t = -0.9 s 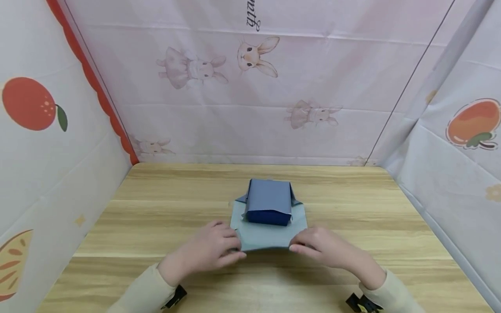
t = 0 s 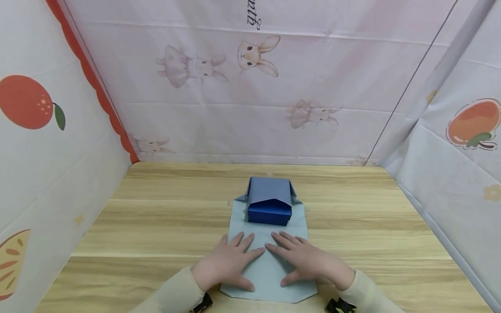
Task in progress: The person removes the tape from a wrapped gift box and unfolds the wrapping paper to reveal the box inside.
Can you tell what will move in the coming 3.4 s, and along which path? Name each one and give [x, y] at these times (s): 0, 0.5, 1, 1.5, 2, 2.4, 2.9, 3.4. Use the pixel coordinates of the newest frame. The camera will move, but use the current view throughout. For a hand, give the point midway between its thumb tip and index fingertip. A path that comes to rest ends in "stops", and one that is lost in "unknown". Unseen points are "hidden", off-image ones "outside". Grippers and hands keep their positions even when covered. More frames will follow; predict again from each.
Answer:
left hand: [257, 268] [251, 267] [235, 257] [248, 225] [251, 206] [244, 176] [241, 173] [246, 182]
right hand: [269, 263] [288, 260] [299, 254] [288, 227] [281, 201] [283, 170] [284, 171] [279, 182]

